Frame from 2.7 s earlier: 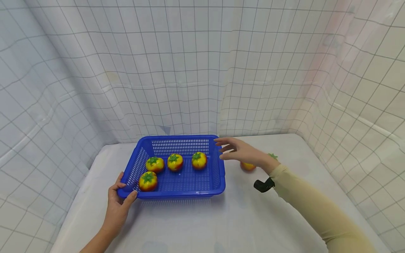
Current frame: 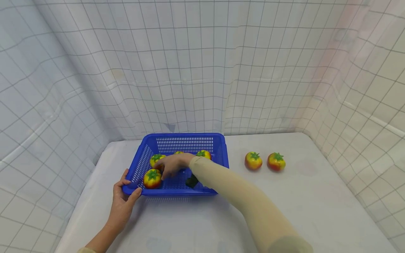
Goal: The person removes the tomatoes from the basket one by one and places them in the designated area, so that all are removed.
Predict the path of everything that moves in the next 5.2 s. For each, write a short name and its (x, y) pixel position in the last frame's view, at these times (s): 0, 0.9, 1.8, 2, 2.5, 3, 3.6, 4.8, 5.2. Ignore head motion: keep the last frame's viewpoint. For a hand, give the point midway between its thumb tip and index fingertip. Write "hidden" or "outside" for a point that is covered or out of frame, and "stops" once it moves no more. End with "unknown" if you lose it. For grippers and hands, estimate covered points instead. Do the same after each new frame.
yellow-red tomato: (153, 179) (152, 182) (159, 183) (160, 183) (162, 184) (163, 184) (162, 183) (172, 166) (179, 157)
right hand: (151, 174) (151, 177) (155, 179) (157, 180) (158, 183) (159, 183) (157, 183) (166, 166) (174, 155)

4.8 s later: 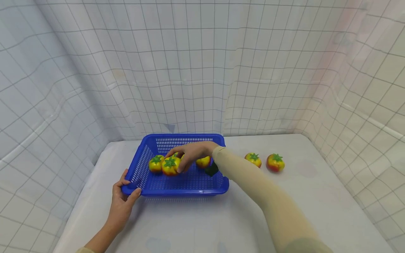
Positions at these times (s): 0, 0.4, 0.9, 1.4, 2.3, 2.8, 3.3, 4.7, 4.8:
yellow-red tomato: (171, 166) (179, 157) (195, 147) (210, 143) (234, 139) (249, 141) (263, 142) (294, 150) (295, 152)
right hand: (166, 166) (174, 155) (189, 146) (203, 143) (228, 140) (243, 141) (257, 142) (287, 150) (289, 151)

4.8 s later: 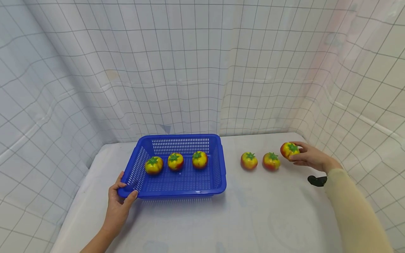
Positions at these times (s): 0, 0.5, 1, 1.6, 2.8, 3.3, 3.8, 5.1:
yellow-red tomato: (290, 150) (291, 157) (292, 159) stops
right hand: (284, 150) (285, 156) (287, 158) (286, 158) (286, 158) (289, 159) (297, 154) (262, 141)

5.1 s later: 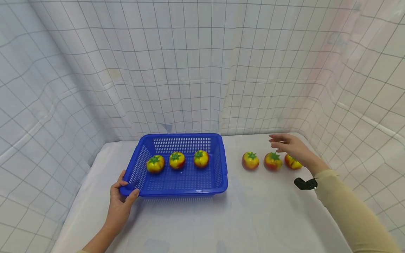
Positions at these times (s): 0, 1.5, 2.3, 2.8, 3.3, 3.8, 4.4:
right hand: (264, 141) (212, 139) (191, 144) (189, 150) (193, 153) (194, 156) (191, 158)

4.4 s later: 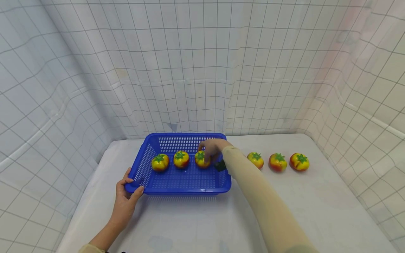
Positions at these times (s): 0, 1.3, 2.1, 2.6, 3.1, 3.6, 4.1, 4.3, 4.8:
yellow-red tomato: (202, 160) (200, 161) (198, 159) (198, 153) (204, 148) (220, 144) (240, 146) (243, 149) (250, 156)
right hand: (195, 157) (192, 160) (191, 158) (190, 152) (196, 148) (212, 143) (233, 144) (238, 147) (244, 155)

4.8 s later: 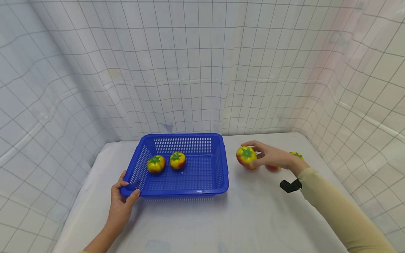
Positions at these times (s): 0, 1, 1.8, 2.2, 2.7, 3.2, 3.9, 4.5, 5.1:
yellow-red tomato: (246, 156) (252, 170) (253, 181) (255, 183) stops
right hand: (240, 155) (247, 170) (248, 180) (250, 182) (250, 182) (250, 182) (250, 182) (251, 182) (256, 177)

